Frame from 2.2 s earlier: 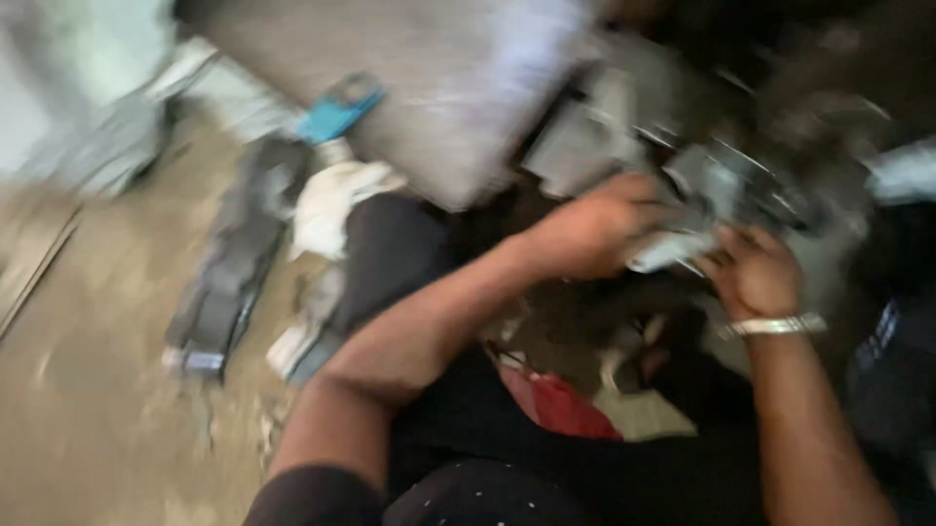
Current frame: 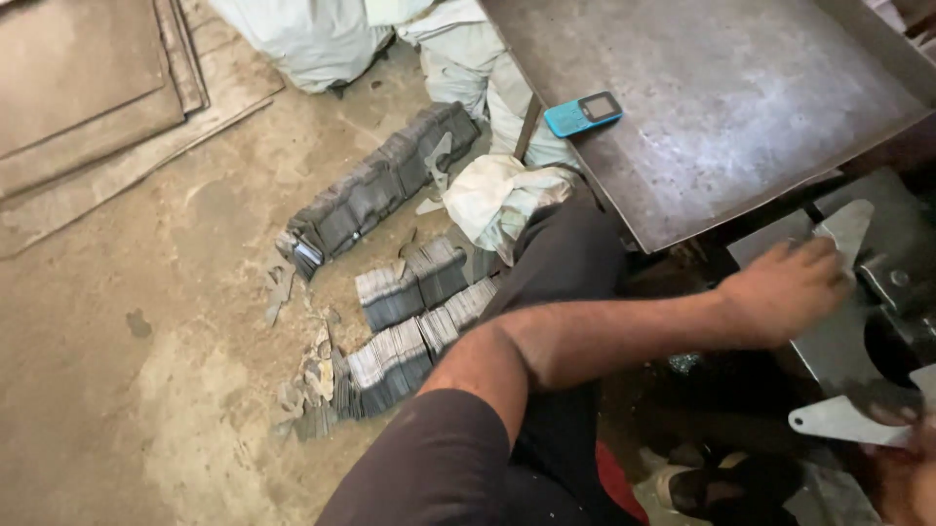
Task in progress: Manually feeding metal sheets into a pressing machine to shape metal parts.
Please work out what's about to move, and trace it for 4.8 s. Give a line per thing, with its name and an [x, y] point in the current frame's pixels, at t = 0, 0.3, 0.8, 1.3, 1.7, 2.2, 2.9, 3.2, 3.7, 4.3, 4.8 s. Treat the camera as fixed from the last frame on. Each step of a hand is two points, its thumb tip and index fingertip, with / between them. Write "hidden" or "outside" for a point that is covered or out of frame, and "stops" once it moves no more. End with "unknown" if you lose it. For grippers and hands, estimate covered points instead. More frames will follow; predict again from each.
flat curved metal plate: [885, 424] [927, 471] [929, 470] outside outside outside outside outside outside hidden hidden
flat curved metal plate: [841, 241] [898, 289] [935, 310] outside outside outside outside outside outside outside outside
flat curved metal plate: hidden hidden hidden [915, 300] [915, 300] [915, 300] [915, 300] outside outside outside outside
left hand: [811, 313]/[843, 288] [831, 341]/[851, 325] [874, 374]/[906, 355] [921, 464]/outside [908, 456]/outside [901, 445]/outside [824, 315]/[845, 286] [877, 325]/[901, 303] [901, 422]/outside [902, 419]/outside [893, 426]/[932, 402]
right hand: [933, 404]/[916, 394] outside/[912, 468] outside outside outside [923, 460]/outside outside/[930, 412] outside/[933, 411] outside outside [901, 435]/outside

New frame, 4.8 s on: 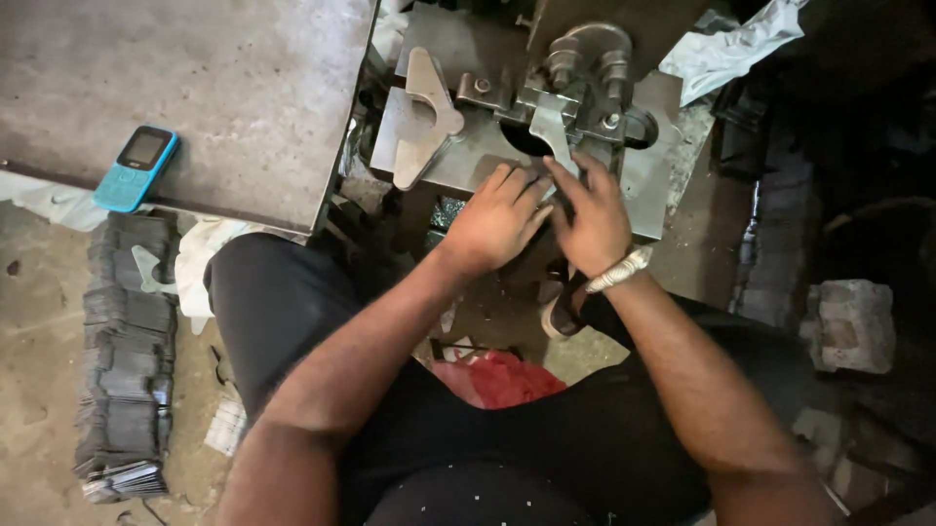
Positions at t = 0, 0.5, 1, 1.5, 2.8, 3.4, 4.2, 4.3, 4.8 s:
flat curved metal plate: [557, 146] [564, 173] [556, 175] [605, 189] [685, 123] [685, 123] [685, 123] hidden hidden
flat curved metal plate: [442, 120] [442, 120] [451, 95] [567, 156] [552, 203] [565, 166] [646, 187] [682, 167] [686, 134]
flat curved metal plate: hidden hidden hidden [457, 111] [457, 111] [457, 111] [570, 150] [573, 150] [571, 158]
left hand: [546, 214]/[547, 177] [447, 156]/[427, 119] [447, 146]/[443, 113] [543, 210]/[554, 172] [542, 198]/[542, 155] [436, 166]/[440, 130] [546, 204]/[560, 168] [552, 205]/[560, 168] [548, 215]/[558, 176]
right hand: [557, 212]/[549, 164] [578, 153]/[567, 164] [573, 152]/[559, 163] [618, 176]/[615, 183] [562, 209]/[555, 183] [571, 147]/[559, 155] [649, 183]/[643, 181] [689, 167]/[682, 165] [688, 124]/[709, 114]

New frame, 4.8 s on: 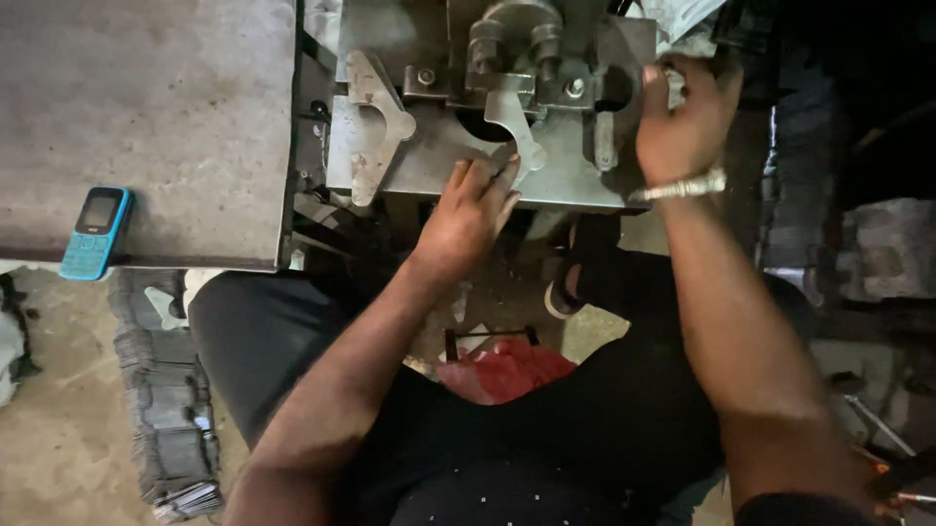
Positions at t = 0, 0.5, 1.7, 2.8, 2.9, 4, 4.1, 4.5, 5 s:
flat curved metal plate: [522, 139] [498, 130] [522, 157] [628, 91] [628, 91] [628, 91] [628, 91] [628, 91] hidden
flat curved metal plate: [390, 126] [390, 126] [485, 130] [522, 141] [521, 139] [525, 146] [525, 141] [533, 178] [640, 92]
flat curved metal plate: hidden hidden [395, 124] [395, 124] [395, 124] [396, 97] [396, 91] [513, 129] [527, 126]
left hand: [516, 200]/[518, 158] [508, 193]/[505, 157] [465, 188]/[467, 152] [518, 197]/[521, 155] [520, 197]/[523, 155] [400, 148]/[391, 110] [399, 145]/[398, 104] [503, 194]/[511, 157] [522, 191]/[522, 150]
right hand: [655, 74]/[677, 59] [529, 180]/[510, 134] [545, 127]/[539, 135] [584, 158]/[577, 129] [560, 181]/[542, 133] [539, 112]/[529, 126] [540, 112]/[527, 126] [551, 140]/[542, 131] [659, 60]/[664, 55]

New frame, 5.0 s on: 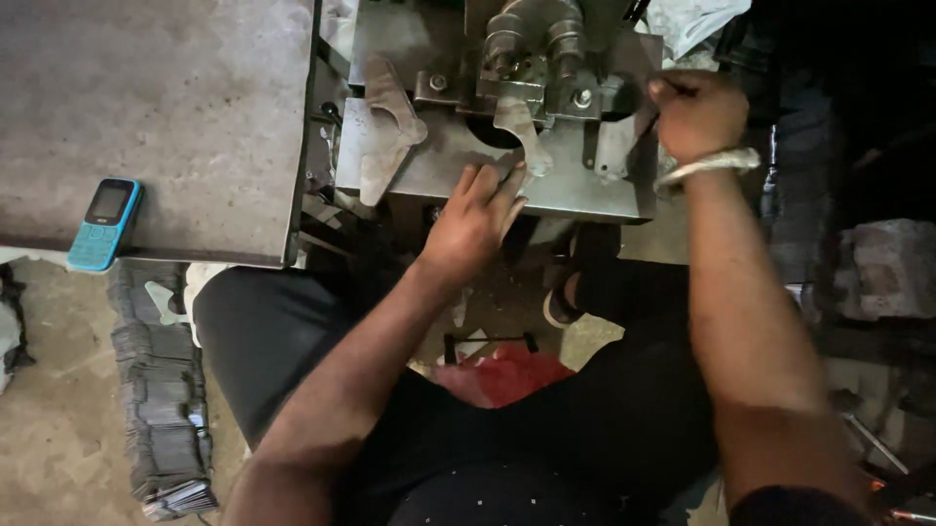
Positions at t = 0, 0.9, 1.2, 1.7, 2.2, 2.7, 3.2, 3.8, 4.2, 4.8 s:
flat curved metal plate: [528, 143] [495, 196] [527, 169] [527, 167] [578, 180] [642, 107] [645, 100] stops
flat curved metal plate: [402, 129] [402, 129] [402, 129] [402, 111] [525, 149] [531, 133] [526, 131] [529, 176] [525, 164] [560, 175]
flat curved metal plate: hidden hidden hidden hidden [411, 119] [411, 119] [411, 119] [411, 119] [411, 119] [523, 148]
left hand: [521, 206]/[522, 166] [504, 198]/[492, 140] [416, 170]/[391, 133] [408, 159]/[405, 128] [516, 204]/[523, 166] [515, 203]/[529, 178] [528, 198]/[531, 159] [416, 166]/[390, 124] [406, 170]/[399, 134] [508, 198]/[516, 165]
right hand: [657, 84]/[662, 79] [537, 203]/[528, 175] [545, 144]/[535, 154] [544, 133]/[534, 145] [595, 162]/[590, 158] [665, 70]/[671, 65] [560, 183]/[543, 145] [546, 147]/[530, 160] [539, 132]/[531, 143] [569, 160]/[572, 171]

